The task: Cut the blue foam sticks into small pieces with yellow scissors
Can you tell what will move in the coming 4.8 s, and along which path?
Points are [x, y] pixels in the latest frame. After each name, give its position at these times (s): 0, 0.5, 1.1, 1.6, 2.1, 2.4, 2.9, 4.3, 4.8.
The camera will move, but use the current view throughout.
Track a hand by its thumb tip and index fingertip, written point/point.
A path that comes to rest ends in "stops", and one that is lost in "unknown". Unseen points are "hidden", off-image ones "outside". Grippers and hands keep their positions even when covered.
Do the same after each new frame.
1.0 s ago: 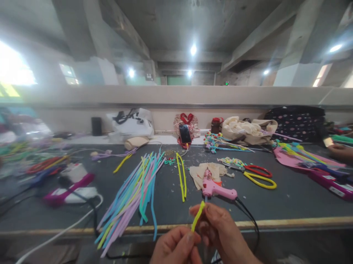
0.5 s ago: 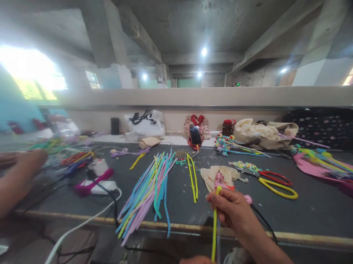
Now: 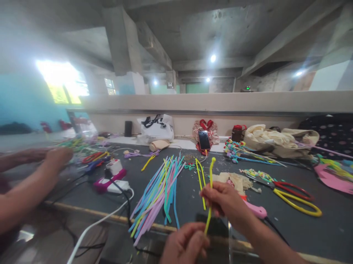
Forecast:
yellow pipe cleaner with curled tip: [210, 199] [201, 197] [198, 198] stops
pile of pastel pipe cleaners: [159, 192] [164, 186] stops
bunch of straight yellow pipe cleaners: hidden hidden [155, 173] [169, 171] [186, 175] [186, 178] [185, 175] [188, 182] [196, 172]
left hand: [200, 227]/[205, 232] [159, 189]/[157, 190] [151, 177]/[151, 171] [162, 176]/[162, 175] [159, 175]/[163, 174] [158, 179]/[154, 181] [153, 171]/[154, 170] [164, 171]/[166, 174] [160, 177]/[157, 176]
right hand: [203, 189]/[202, 200] [196, 174]/[196, 174] [196, 173]/[197, 168] [176, 173]/[176, 175] [185, 168]/[183, 169] [183, 169]/[182, 174] [183, 170]/[182, 175] [186, 166]/[186, 168] [197, 156]/[194, 161]

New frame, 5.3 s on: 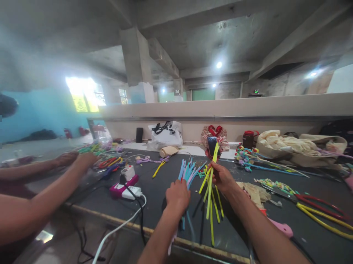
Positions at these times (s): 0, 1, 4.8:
yellow pipe cleaner with curled tip: [211, 210] [209, 206] [183, 180]
pair of yellow pipe cleaners: [217, 198] [215, 193] [185, 175]
pile of pastel pipe cleaners: [182, 192] [173, 184] [173, 184]
bunch of straight yellow pipe cleaners: [211, 180] [220, 174] [225, 175]
left hand: [190, 190]/[184, 185] [214, 198]/[214, 197] [187, 182]/[184, 178]
right hand: [211, 162]/[207, 166] [219, 158]/[214, 158] [223, 159]/[219, 160]

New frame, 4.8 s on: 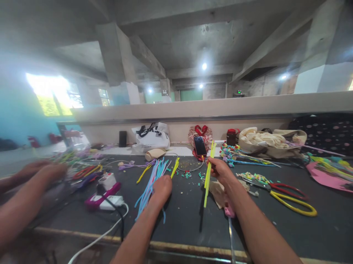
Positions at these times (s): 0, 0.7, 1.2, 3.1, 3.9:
yellow pipe cleaner with curled tip: [168, 183] [182, 200] [182, 205] [176, 197] [176, 197]
pair of yellow pipe cleaners: [170, 177] [187, 190] [188, 189] [176, 187] [176, 187]
pile of pastel pipe cleaners: [152, 187] [152, 187] [152, 187] hidden [157, 181]
left hand: [173, 184]/[170, 181] [182, 200]/[182, 201] [179, 199]/[181, 202] unknown

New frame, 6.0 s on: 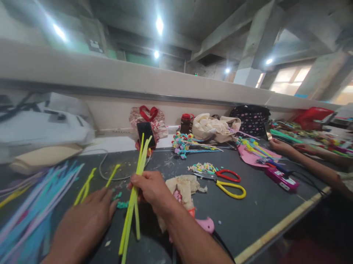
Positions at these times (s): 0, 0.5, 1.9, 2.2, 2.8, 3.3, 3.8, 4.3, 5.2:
yellow pipe cleaner with curled tip: [102, 202] outside stops
pair of yellow pipe cleaners: [83, 197] outside stops
bunch of straight yellow pipe cleaners: [135, 192] [134, 202] [88, 258] outside hidden hidden hidden outside [102, 170]
left hand: [114, 205]/[115, 199] [114, 200]/[119, 190] [126, 191]/[135, 189] [115, 193]/[127, 193] [109, 196]/[117, 194] [102, 194]/[110, 193] [92, 192]/[101, 188] [57, 190]/[69, 186] [80, 190]/[91, 188]
right hand: [132, 181]/[131, 189] [139, 177]/[137, 185] [135, 181]/[134, 192] [108, 213]/[113, 227] [99, 221]/[106, 232] [99, 222]/[107, 229] [129, 183]/[130, 192] [105, 224]/[108, 233] [143, 157]/[146, 158]

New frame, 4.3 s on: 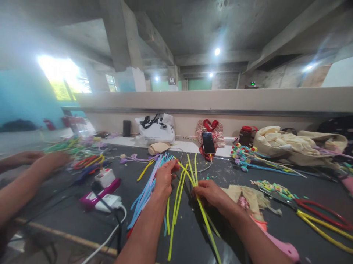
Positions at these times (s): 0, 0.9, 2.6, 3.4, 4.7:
yellow pipe cleaner with curled tip: [175, 210] [175, 210] [188, 206] stops
pair of yellow pipe cleaners: [178, 197] [178, 197] [187, 191] [185, 196] [185, 196]
bunch of straight yellow pipe cleaners: [199, 198] [216, 152] [240, 179] stops
left hand: [176, 162]/[177, 161] [184, 165]/[186, 167] [194, 188]/[192, 185] [156, 180]/[154, 178] [152, 174]/[153, 171]
right hand: [194, 191]/[196, 197] [213, 156]/[214, 157] unknown

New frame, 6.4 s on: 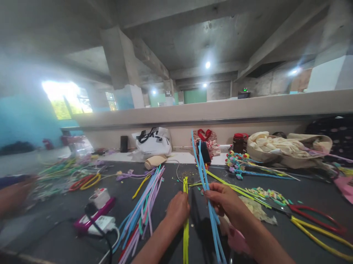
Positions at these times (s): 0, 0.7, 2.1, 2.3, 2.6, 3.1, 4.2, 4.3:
yellow pipe cleaner with curled tip: [186, 219] [214, 218] stops
pair of yellow pipe cleaners: [185, 209] [204, 207] stops
bunch of blue pipe cleaners: [208, 197] [198, 206] [200, 193] [200, 197] [201, 194] [202, 193] [208, 200] [205, 203]
left hand: [189, 205]/[191, 205] [195, 183]/[199, 185] [207, 191]/[204, 203] [206, 191]/[205, 201] [207, 191]/[204, 200] [208, 191]/[207, 204] [213, 204]/[217, 214] [211, 200]/[218, 210]
right hand: [204, 192]/[206, 197] [197, 210]/[200, 217] [205, 191]/[204, 193] [205, 192]/[205, 195] [206, 188]/[207, 195] [207, 187]/[209, 196] [216, 178]/[214, 181] [209, 184]/[209, 189]

